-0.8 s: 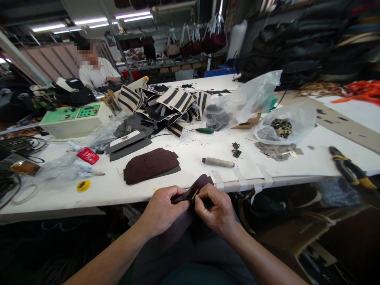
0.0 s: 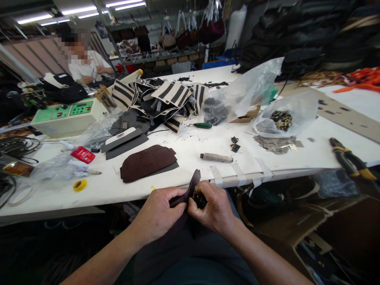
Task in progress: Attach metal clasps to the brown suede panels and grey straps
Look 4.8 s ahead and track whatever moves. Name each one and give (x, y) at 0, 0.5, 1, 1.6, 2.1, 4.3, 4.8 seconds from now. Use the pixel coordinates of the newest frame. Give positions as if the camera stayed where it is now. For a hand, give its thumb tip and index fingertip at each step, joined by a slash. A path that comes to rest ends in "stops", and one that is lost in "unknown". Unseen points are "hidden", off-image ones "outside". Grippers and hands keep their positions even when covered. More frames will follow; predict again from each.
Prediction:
brown panel with grey and white backing: (186, 202) (185, 197) (187, 193) (184, 199) (173, 185) (176, 189) (176, 190)
small metal clasp: (197, 197) (191, 194) (185, 201) (183, 204) hidden hidden hidden
thin metal backing plate: hidden hidden hidden hidden hidden (265, 144) (223, 157)
left hand: (183, 204)/(196, 193) (182, 205)/(192, 193) (177, 199)/(186, 195) (172, 200)/(180, 198) (162, 195)/(167, 195) (178, 209)/(186, 195) (174, 215)/(179, 194)
right hand: (195, 198)/(198, 200) (188, 201)/(190, 201) (195, 197)/(194, 185) (189, 202)/(192, 203) (183, 187)/(184, 180) (264, 145)/(266, 149) (227, 155)/(227, 159)

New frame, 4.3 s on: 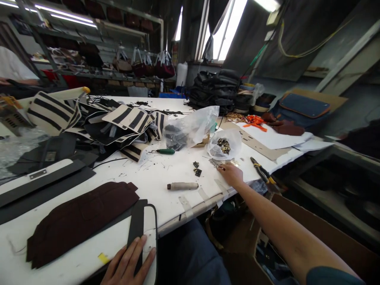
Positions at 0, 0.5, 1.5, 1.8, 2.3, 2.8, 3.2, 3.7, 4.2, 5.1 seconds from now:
thin metal backing plate: (218, 166) (191, 186) (149, 232) (149, 235) (149, 237) (149, 238) (149, 240) (148, 241) (146, 242) (144, 244)
tape-wrapped metal hand tool: (183, 186) (183, 186) (183, 186) (183, 186) (183, 186) (183, 186) (180, 184) (158, 208) (153, 227) (151, 234)
left hand: (145, 272)/(154, 247) outside/(146, 249) outside/(146, 242) outside/(148, 241) outside/(148, 241) (142, 284)/(149, 241) (141, 284)/(148, 242) (142, 282)/(148, 240) (140, 282)/(146, 241) (142, 284)/(145, 242)
right hand: (219, 167)/(220, 170) (194, 184)/(195, 187) (148, 229)/(151, 228) (148, 227)/(152, 230) (151, 230)/(151, 234) (155, 226)/(149, 216) (175, 189)/(175, 181) (152, 197)/(150, 202) (131, 231)/(138, 239) (134, 237)/(143, 252)

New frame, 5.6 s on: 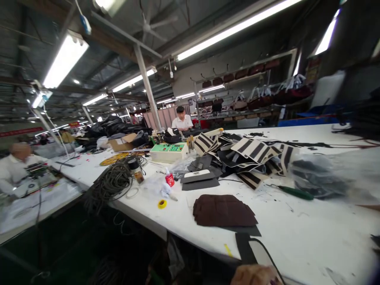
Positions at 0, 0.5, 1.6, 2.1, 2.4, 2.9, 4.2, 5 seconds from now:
brown panel with grey and white backing: outside outside outside outside outside (229, 228) (199, 176) (199, 176)
thin metal backing plate: hidden hidden hidden hidden hidden (228, 215) (198, 172) (198, 172)
tape-wrapped metal hand tool: (300, 274) (316, 279) (292, 269) (280, 262) (275, 257) (372, 278) (368, 277) (368, 277)
brown panel with grey backing: (224, 211) (224, 211) (224, 211) (224, 211) (224, 211) (224, 211) (222, 214) (256, 226)
small metal clasp: outside outside outside outside outside outside outside (328, 265)

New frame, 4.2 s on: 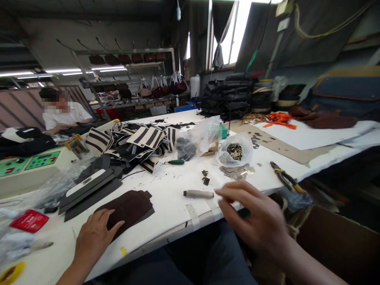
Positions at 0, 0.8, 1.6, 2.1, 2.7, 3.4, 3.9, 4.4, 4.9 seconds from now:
brown panel with grey backing: (122, 212) (146, 205) (149, 204) (149, 204) (149, 204) (149, 204) (149, 204) (148, 206) (151, 213)
small metal clasp: (206, 181) (179, 204) (145, 220) (148, 223) (151, 221) (148, 223) (155, 218) (162, 209) (160, 206)
left hand: (122, 219)/(113, 211) (151, 208)/(149, 194) (138, 219)/(143, 217) (142, 218)/(148, 223) (146, 219)/(151, 222) (140, 221)/(147, 225) (140, 221)/(141, 210) (144, 212)/(141, 201) (145, 214)/(151, 208)
right hand: (218, 193)/(213, 186) (173, 203)/(175, 206) (137, 234)/(145, 227) (147, 226)/(151, 225) (152, 230)/(151, 222) (154, 221)/(150, 223) (150, 217)/(152, 220) (156, 208)/(157, 211) (156, 206)/(157, 209)

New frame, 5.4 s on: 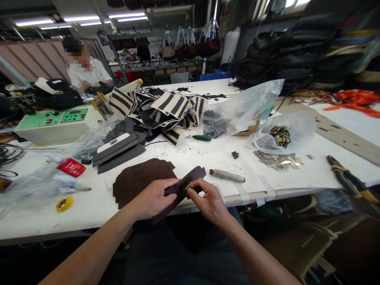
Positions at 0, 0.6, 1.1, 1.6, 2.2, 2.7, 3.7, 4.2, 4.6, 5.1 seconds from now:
brown panel with grey backing: (180, 193) (185, 203) (190, 205) (191, 211) (180, 226) (181, 226) (177, 224) (178, 227) (180, 228) (187, 217)
small metal clasp: (189, 188) (198, 204) (200, 207) (203, 213) (198, 215) (198, 215) (199, 218) (198, 217) (201, 216) (195, 217)
left hand: (177, 196)/(188, 186) (183, 210)/(193, 191) (186, 212)/(198, 193) (187, 220)/(207, 205) (187, 224)/(195, 214) (188, 223)/(192, 221) (190, 220)/(187, 220) (192, 222)/(184, 224) (191, 223)/(188, 225) (187, 224)/(188, 223)
right hand: (189, 190)/(190, 193) (201, 202)/(203, 206) (205, 205)/(207, 211) (204, 213)/(208, 220) (199, 214)/(202, 219) (198, 212)/(202, 217) (199, 212)/(202, 218) (199, 213)/(203, 220) (198, 220)/(203, 220) (190, 221)/(198, 223)

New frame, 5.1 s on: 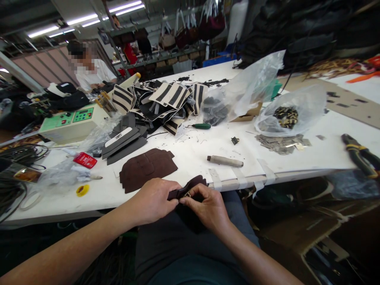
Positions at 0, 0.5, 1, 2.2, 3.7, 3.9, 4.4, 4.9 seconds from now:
brown panel with grey backing: (180, 196) (181, 194) (179, 205) (176, 212) (171, 211) (169, 211) (165, 216) (168, 218)
small metal clasp: (186, 196) (183, 199) (175, 211) (171, 220) hidden hidden (166, 223) (168, 228)
left hand: (178, 200)/(180, 200) (173, 200)/(174, 197) (168, 207)/(176, 202) (166, 213)/(176, 210) (164, 211)/(168, 210) (164, 211)/(165, 210) (160, 215)/(162, 216) (162, 219)/(166, 216)
right hand: (181, 199)/(189, 201) (187, 202)/(187, 191) (183, 208)/(182, 201) (179, 211)/(180, 208) (180, 216)/(172, 208) (178, 215)/(171, 208) (174, 217)/(166, 214) (174, 224)/(170, 217)

